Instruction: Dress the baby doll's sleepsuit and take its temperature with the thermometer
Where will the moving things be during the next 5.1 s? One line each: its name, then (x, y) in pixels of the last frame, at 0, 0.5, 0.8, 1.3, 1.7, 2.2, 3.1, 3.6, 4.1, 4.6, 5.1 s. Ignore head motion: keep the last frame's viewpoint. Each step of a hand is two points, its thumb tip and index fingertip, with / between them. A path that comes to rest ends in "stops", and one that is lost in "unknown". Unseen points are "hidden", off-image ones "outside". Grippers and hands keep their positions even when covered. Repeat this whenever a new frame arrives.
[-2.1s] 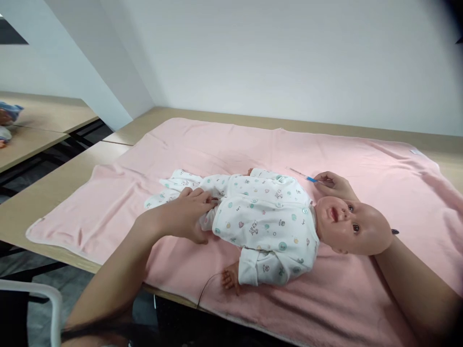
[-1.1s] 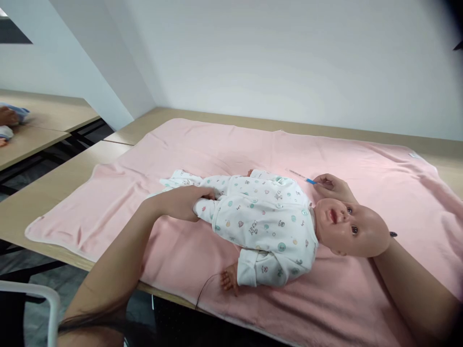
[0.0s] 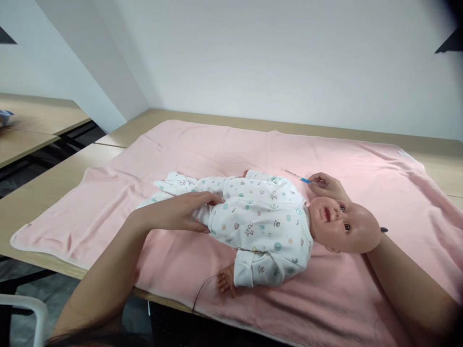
left hand: (207, 227)/(223, 203) (216, 212)/(226, 209) (224, 205)/(223, 212) (220, 200)/(220, 205) (218, 208)/(219, 220) (217, 206)/(213, 207) (205, 202)/(208, 196) (209, 204)/(209, 207) (216, 212)/(225, 201) (217, 230)/(220, 218) (225, 206)/(222, 207)
right hand: (310, 191)/(317, 192) (310, 188)/(315, 189) (310, 188)/(316, 185) (310, 189)/(317, 188) (310, 189)/(319, 190) (311, 179)/(318, 184) (310, 187)/(318, 187) (307, 183)/(315, 183) stops

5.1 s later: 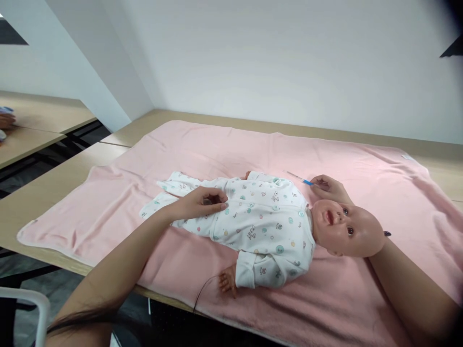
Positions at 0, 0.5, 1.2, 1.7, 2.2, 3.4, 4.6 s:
glass thermometer with blue end: (302, 179) (303, 180) (303, 180) (303, 180) (360, 102) (371, 96) (364, 119)
left hand: (228, 206)/(225, 207) (227, 206)/(234, 189) (228, 207)/(231, 204) (228, 184)/(226, 181) (287, 93)/(281, 91) (283, 112)/(291, 90) (285, 79)/(286, 113)
right hand: (308, 183)/(316, 183) (311, 190)/(320, 190) (310, 184)/(322, 186) (307, 184)/(315, 180) (387, 107)/(399, 99) outside outside/(437, 106)

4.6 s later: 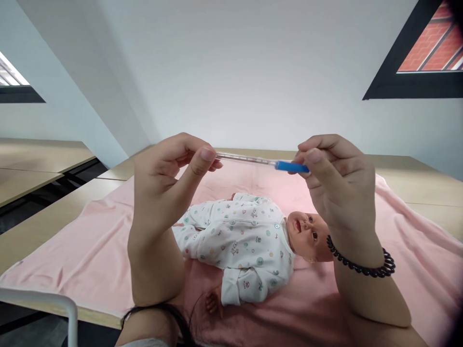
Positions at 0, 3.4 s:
glass thermometer with blue end: (262, 162) (274, 156)
right hand: (305, 153)/(302, 151) (303, 153)/(320, 157)

